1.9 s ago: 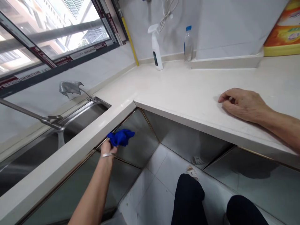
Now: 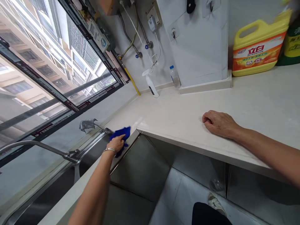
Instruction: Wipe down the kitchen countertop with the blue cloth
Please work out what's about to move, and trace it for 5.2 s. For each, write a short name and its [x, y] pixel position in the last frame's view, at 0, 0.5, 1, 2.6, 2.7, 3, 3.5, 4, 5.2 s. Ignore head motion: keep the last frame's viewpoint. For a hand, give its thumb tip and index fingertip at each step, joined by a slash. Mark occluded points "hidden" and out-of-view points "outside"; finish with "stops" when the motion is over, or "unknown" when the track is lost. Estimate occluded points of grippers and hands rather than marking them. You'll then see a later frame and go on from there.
blue cloth: [120, 139] [127, 142] [130, 135] [86, 193] [88, 190] [109, 163] [126, 142] [130, 135] [130, 136]
left hand: [121, 139]/[123, 134] [129, 144]/[124, 135] [136, 133]/[129, 129] [91, 189]/[85, 179] [94, 186]/[88, 176] [113, 161]/[107, 154] [131, 139]/[125, 134] [136, 132]/[130, 128] [137, 134]/[132, 127]
right hand: [207, 122]/[204, 124] [206, 122]/[204, 124] [207, 123]/[206, 124] [184, 142]/[185, 142] [180, 144]/[183, 143] [175, 142]/[171, 136] [176, 142]/[171, 134] stops

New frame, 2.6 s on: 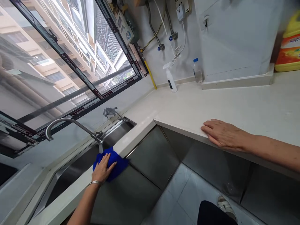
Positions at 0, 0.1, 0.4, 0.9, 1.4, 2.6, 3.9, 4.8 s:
blue cloth: [111, 164] [112, 163] [129, 145] [143, 129] [147, 124] [148, 124] [89, 185] [77, 195]
left hand: [115, 162]/[110, 154] [116, 160]/[111, 152] [132, 144]/[127, 137] [148, 127]/[143, 123] [153, 121]/[147, 117] [154, 124]/[150, 117] [92, 186]/[89, 177] [84, 195]/[78, 186]
right hand: [205, 135]/[205, 135] [200, 137]/[202, 136] [194, 134]/[190, 129] [195, 134]/[190, 127] [194, 135]/[189, 125] [195, 135]/[189, 126] [197, 137]/[192, 129] [194, 135]/[190, 128]

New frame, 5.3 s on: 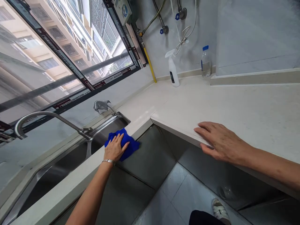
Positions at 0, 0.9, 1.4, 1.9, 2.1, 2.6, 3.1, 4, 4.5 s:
blue cloth: [122, 144] [129, 137] [82, 182] [82, 180] [100, 163] [138, 128] [145, 122] [209, 143] hidden
left hand: [128, 142]/[123, 134] [133, 136]/[132, 128] [87, 179]/[86, 166] [87, 176]/[86, 163] [106, 159]/[103, 148] [147, 127]/[140, 117] [151, 122]/[150, 112] [227, 155]/[228, 135] unknown
right hand: [202, 142]/[196, 134] [204, 144]/[198, 133] [203, 145]/[197, 134] [202, 142]/[196, 135] [202, 143]/[197, 134] [203, 142]/[196, 132] [202, 142]/[196, 131] [268, 125]/[253, 118] outside

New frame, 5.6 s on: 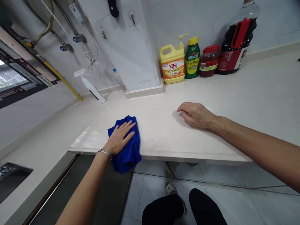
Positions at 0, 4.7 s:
blue cloth: [125, 143] outside
right hand: [183, 113]/[176, 113] outside

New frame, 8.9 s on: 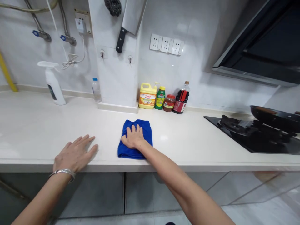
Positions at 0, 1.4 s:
blue cloth: [135, 139] [157, 147]
right hand: [122, 137]/[128, 128] [144, 141]/[146, 133]

